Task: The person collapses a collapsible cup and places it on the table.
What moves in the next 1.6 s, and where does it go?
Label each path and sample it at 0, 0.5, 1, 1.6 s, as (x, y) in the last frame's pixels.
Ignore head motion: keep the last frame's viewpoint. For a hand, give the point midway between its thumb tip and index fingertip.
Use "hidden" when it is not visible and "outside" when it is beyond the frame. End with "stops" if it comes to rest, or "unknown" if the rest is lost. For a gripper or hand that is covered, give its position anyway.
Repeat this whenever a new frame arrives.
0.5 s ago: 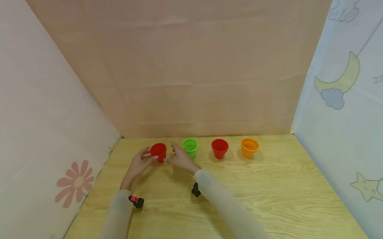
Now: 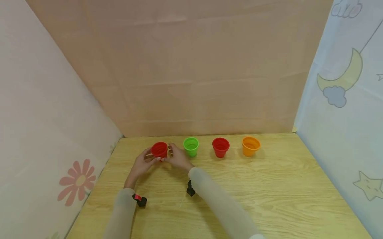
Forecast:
left hand: (157, 154) (159, 152) (159, 153) (165, 155)

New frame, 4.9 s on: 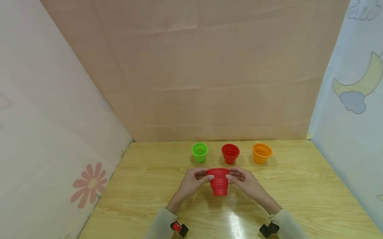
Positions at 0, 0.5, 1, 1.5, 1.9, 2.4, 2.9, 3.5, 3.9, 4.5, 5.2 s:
left hand: (217, 177) (216, 175) (217, 175) (217, 178) (217, 180) (215, 178) (215, 178) (220, 180) (221, 182) (218, 185) (217, 182)
right hand: (230, 176) (230, 175) (229, 175) (227, 179) (227, 181) (227, 179) (226, 178) (226, 179) (227, 181) (225, 181) (227, 185)

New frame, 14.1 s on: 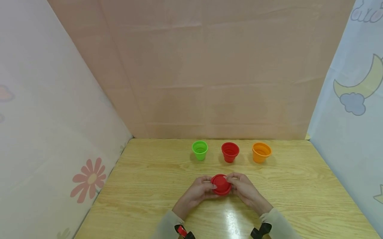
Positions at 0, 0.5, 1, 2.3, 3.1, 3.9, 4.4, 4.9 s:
right hand: (227, 181) (225, 187) (226, 188) (222, 188) (225, 188) (226, 189) (225, 185) (225, 185)

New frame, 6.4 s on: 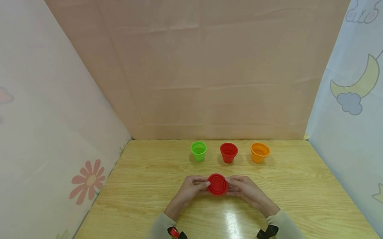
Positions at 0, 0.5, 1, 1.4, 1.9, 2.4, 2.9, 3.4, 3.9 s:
red collapsible cup: (217, 185) (216, 186) (216, 188) (215, 188) (205, 180) (188, 171) (174, 164) (167, 159) (166, 157)
left hand: (214, 185) (214, 186) (213, 187) (212, 188) (201, 180) (184, 172) (170, 163) (163, 157) (161, 156)
right hand: (228, 184) (226, 187) (227, 189) (226, 189) (214, 181) (197, 171) (180, 164) (174, 159) (173, 156)

